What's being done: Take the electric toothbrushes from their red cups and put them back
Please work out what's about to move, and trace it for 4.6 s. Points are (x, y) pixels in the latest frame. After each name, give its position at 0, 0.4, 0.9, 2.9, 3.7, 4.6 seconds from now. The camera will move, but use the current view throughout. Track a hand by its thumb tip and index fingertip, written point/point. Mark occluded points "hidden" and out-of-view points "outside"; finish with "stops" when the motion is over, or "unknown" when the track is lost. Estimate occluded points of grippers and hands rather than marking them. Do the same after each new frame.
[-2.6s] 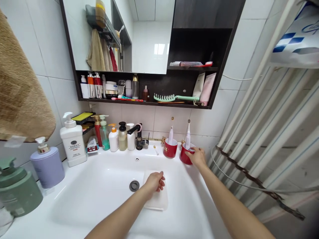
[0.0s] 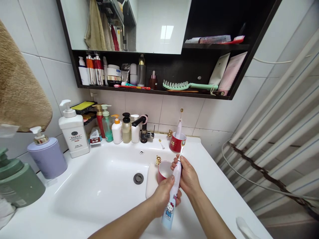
Hello Kitty electric toothbrush: (172, 193) (173, 192) (172, 192) (167, 181) (177, 193) (175, 192)
white toothbrush head: (182, 147) (182, 148) (183, 149) (158, 144) stops
white toothbrush head: (161, 143) (161, 143) (161, 143) (168, 142) (190, 149) (188, 149)
left hand: (172, 172)/(178, 186) (172, 172)/(177, 188) (173, 174)/(177, 188) (163, 166)/(172, 176) (174, 177)/(180, 194) (173, 174)/(179, 191)
right hand: (180, 156)/(178, 156) (181, 156)/(178, 156) (180, 156)/(179, 157) (168, 148)/(166, 150) (186, 156)/(187, 161) (184, 156)/(182, 160)

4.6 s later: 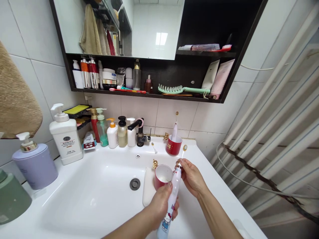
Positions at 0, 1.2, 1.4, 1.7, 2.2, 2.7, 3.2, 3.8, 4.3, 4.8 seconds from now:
red cup with gold ornament: (162, 177) (162, 177) (162, 177) (165, 183) (181, 178) (196, 154) (192, 150) stops
red cup with gold ornament: (173, 145) (173, 145) (173, 145) (173, 145) (173, 145) (173, 145) (177, 147) (166, 186) (161, 178) (161, 178)
Hello Kitty electric toothbrush: (171, 198) (170, 195) (167, 188) (173, 164) (184, 159) (198, 139) (195, 137) stops
pink and blue electric toothbrush: (174, 133) (174, 133) (174, 133) (174, 133) (174, 133) (174, 133) (175, 133) (165, 163) (168, 175) (170, 192)
white toothbrush head: (183, 152) (182, 151) (180, 147) (197, 139) (190, 135) (201, 121) (198, 120) stops
white toothbrush head: (176, 118) (176, 118) (176, 118) (176, 118) (176, 118) (176, 118) (178, 118) (169, 136) (176, 134) (178, 159)
left hand: (170, 179)/(176, 196) (169, 178)/(175, 194) (168, 175)/(172, 188) (161, 176)/(162, 173) (182, 182)/(181, 178) (198, 154)/(198, 152) (178, 149)/(178, 146) (166, 192)/(168, 185) (163, 173)/(169, 178) (169, 180)/(174, 192)
right hand: (180, 159)/(178, 163) (178, 160)/(177, 167) (174, 164)/(170, 163) (179, 155)/(179, 148) (183, 153)/(181, 151) (198, 136)/(195, 138) (199, 133)/(200, 130) (166, 160)/(165, 155) (173, 164)/(168, 159) (179, 157)/(175, 159)

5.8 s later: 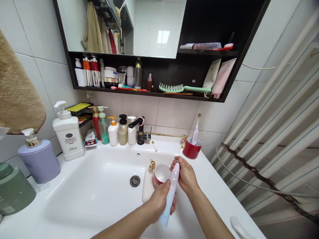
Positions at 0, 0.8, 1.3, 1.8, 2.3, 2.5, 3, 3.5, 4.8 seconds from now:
pink and blue electric toothbrush: (170, 193) (163, 183) (160, 176) (171, 193) (169, 193) (169, 193) (169, 192) (168, 193) (164, 182)
white toothbrush head: (154, 145) (154, 145) (154, 144) (183, 151) (185, 150) (184, 150) (180, 149) (179, 148) (171, 140)
white toothbrush head: (178, 159) (163, 143) (159, 144) stops
left hand: (168, 177)/(174, 192) (158, 170)/(167, 178) (153, 166)/(162, 171) (168, 181)/(175, 194) (169, 179)/(173, 193) (169, 179)/(173, 192) (166, 176)/(173, 192) (167, 176)/(173, 191) (162, 169)/(169, 182)
right hand: (178, 156)/(176, 158) (164, 144)/(164, 146) (155, 143)/(156, 143) (181, 153)/(180, 154) (182, 153)/(182, 156) (180, 153)/(181, 158) (177, 154)/(178, 161) (175, 154)/(176, 162) (167, 159)/(165, 163)

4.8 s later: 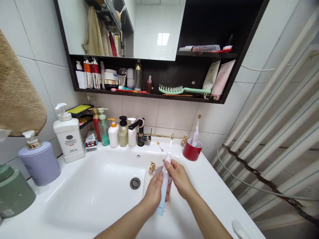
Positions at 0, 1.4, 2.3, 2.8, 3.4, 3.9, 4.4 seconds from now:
red cup with gold ornament: (192, 150) (192, 150) (192, 150) (192, 150) (192, 150) (192, 151) (172, 183)
red cup with gold ornament: (161, 178) (176, 147) stops
Hello Kitty electric toothbrush: (195, 137) (195, 137) (195, 137) (195, 137) (195, 137) (196, 137) (175, 161)
pink and blue electric toothbrush: (164, 185) (179, 130) (175, 132) stops
white toothbrush head: (171, 142) (181, 117) (177, 117) stops
white toothbrush head: (198, 121) (198, 121) (198, 121) (198, 121) (198, 121) (198, 121) (179, 137)
left hand: (162, 171)/(169, 184) (176, 147)/(178, 144) (185, 152)/(170, 127) (175, 150)/(184, 160) (169, 158)/(177, 179) (166, 184)/(164, 191) (167, 165)/(165, 160)
right hand: (167, 161)/(165, 165) (177, 131)/(177, 130) unknown

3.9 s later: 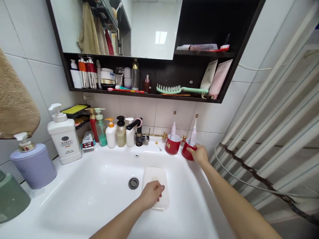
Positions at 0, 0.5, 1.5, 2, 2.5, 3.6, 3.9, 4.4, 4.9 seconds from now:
red cup with gold ornament: (190, 151) (170, 181) (157, 177) stops
Hello Kitty electric toothbrush: (193, 137) (173, 162) (153, 199) (163, 195) (165, 200) (165, 202) (164, 200) (165, 203) (165, 205)
white toothbrush head: (196, 120) (176, 138) (162, 150) (175, 153) (174, 153) (177, 155) (177, 154) (178, 155) (183, 154)
left hand: (163, 185)/(162, 192) (164, 166)/(162, 160) (158, 174)/(160, 174) (162, 179)/(168, 193) (164, 181)/(169, 196) (166, 183)/(171, 198) (164, 182)/(169, 196) (163, 182)/(171, 198) (161, 183)/(170, 200)
right hand: (188, 148)/(190, 148) (169, 180)/(171, 180) (163, 163)/(157, 160) (172, 161)/(169, 162) (173, 161)/(170, 163) (175, 160)/(172, 163) (176, 159)/(172, 162) (177, 159)/(173, 163) (179, 157)/(176, 159)

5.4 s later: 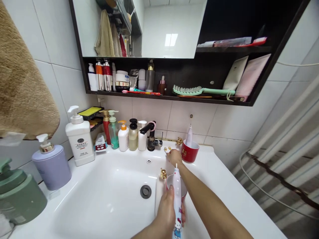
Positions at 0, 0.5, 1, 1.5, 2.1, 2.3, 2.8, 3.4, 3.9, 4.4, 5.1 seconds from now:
red cup with gold ornament: (174, 186) (174, 186) (174, 186) (174, 186) (174, 186) (174, 186) (174, 186) (174, 186) (174, 186) (179, 197) (215, 195)
Hello Kitty electric toothbrush: (177, 200) (179, 202) (190, 223) (189, 221) (187, 218) (187, 218) (186, 219) (185, 215) (179, 205) (180, 173) (214, 174)
white toothbrush head: (165, 150) (171, 152) (209, 169) (207, 169) (202, 167) (202, 167) (203, 167) (205, 166) (191, 157) (198, 141) (231, 145)
left hand: (169, 181)/(184, 197) (170, 182)/(183, 197) (186, 200)/(195, 220) (185, 197)/(193, 217) (183, 195)/(195, 215) (184, 195)/(195, 216) (182, 192)/(192, 213) (182, 192)/(191, 210) (176, 183)/(187, 197) (174, 200)/(176, 188) (209, 198)/(214, 196)
right hand: (167, 151)/(168, 152) (172, 154)/(172, 153) (200, 170)/(201, 174) (197, 169)/(198, 176) (195, 169)/(191, 174) (196, 169)/(191, 175) (195, 169)/(192, 178) (196, 168)/(191, 177) (185, 175)/(177, 176) (187, 157)/(181, 156) (218, 163)/(211, 165)

